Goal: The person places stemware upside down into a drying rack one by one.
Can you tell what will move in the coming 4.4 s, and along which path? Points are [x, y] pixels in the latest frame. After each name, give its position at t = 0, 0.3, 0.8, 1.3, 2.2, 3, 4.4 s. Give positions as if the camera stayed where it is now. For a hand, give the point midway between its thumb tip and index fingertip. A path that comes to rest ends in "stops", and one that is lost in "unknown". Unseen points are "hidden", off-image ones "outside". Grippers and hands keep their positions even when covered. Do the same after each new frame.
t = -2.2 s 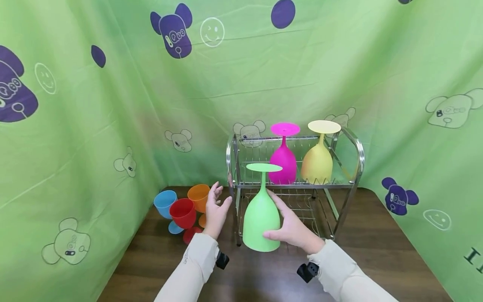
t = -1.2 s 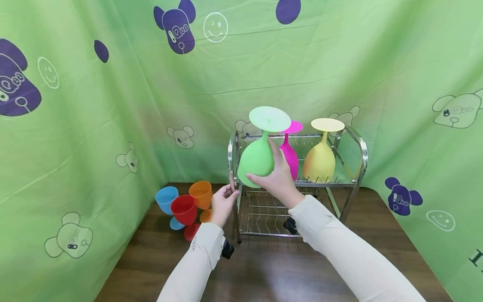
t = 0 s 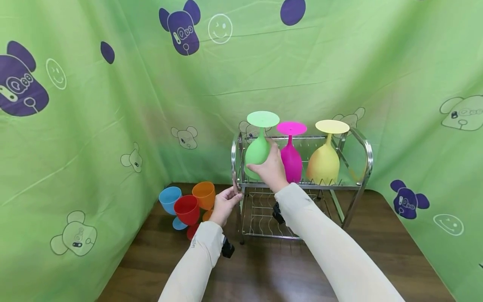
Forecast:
left hand: [254, 192] [255, 191] [254, 193] [254, 193] [254, 195] [247, 203] [207, 231]
right hand: [269, 151] [271, 151] [269, 153] [267, 158] [272, 159] [271, 153] [244, 228]

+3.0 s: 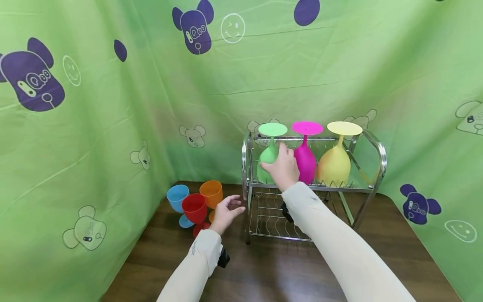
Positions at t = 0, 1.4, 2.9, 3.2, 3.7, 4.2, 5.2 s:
red plastic goblet: [196, 213] [196, 213] [196, 213] [196, 213] [197, 216] [197, 215] [212, 232]
left hand: [255, 203] [214, 230] [212, 226] [211, 219] [210, 219] [210, 212] [225, 234]
right hand: [281, 154] [253, 228] [264, 261] [265, 260] [264, 259] [267, 258] [268, 244]

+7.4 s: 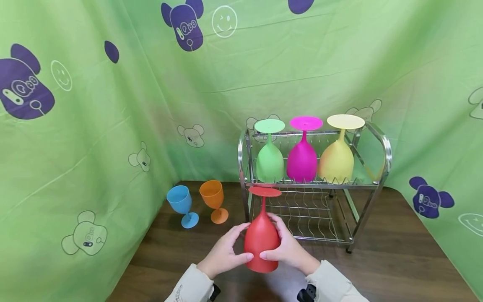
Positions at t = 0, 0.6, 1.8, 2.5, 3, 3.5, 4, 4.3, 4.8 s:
red plastic goblet: [262, 235] [277, 236] [321, 216] [327, 216] [327, 218] stops
left hand: [265, 238] [281, 243] [260, 198] [262, 199] [262, 198] [262, 199] [253, 203] [239, 207] [220, 210]
right hand: [274, 232] [289, 238] [333, 218] [339, 219] [340, 220] [344, 222] [343, 226] [339, 228] [333, 234]

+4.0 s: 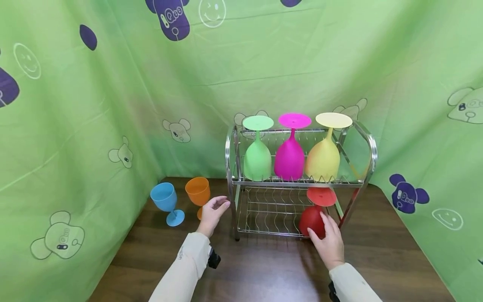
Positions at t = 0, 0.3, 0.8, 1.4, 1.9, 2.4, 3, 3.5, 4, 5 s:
orange plastic goblet: [199, 195] [199, 195] [199, 195] [199, 195] [199, 195] [199, 196] [200, 197] [200, 196] [200, 202] [210, 229]
left hand: [240, 200] [226, 204] [206, 207] [199, 204] [203, 197] [208, 191] [209, 193] [211, 193] [211, 200] [221, 239]
right hand: [328, 222] [324, 225] [319, 231] [296, 247] [297, 254] [296, 264] [302, 266] [290, 265] [280, 258] [261, 245]

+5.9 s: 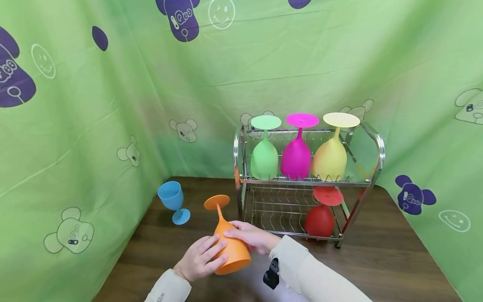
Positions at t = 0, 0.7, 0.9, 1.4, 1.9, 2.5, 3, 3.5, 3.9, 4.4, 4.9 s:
orange plastic goblet: [229, 241] [251, 248] [260, 245] [284, 231] [283, 226] [284, 214] [285, 210] [287, 212] [287, 214] [289, 215] [291, 216]
left hand: [238, 256] [229, 231] [233, 222] [243, 196] [255, 192] [253, 192] [253, 191] [253, 192] [253, 193] [254, 192] [249, 193]
right hand: [236, 230] [259, 241] [269, 239] [294, 227] [294, 221] [295, 211] [297, 206] [299, 210] [299, 213] [302, 213] [305, 218]

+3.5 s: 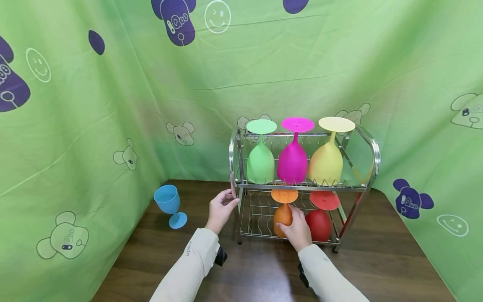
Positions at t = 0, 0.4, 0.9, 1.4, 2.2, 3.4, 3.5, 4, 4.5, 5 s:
left hand: [250, 196] [249, 196] [250, 196] [245, 197] [187, 206] [176, 201] [176, 200] [178, 200] [178, 202] [187, 206]
right hand: [296, 214] [297, 216] [299, 217] [303, 222] [295, 239] [295, 252] [294, 253] [297, 256] [298, 256] [296, 252]

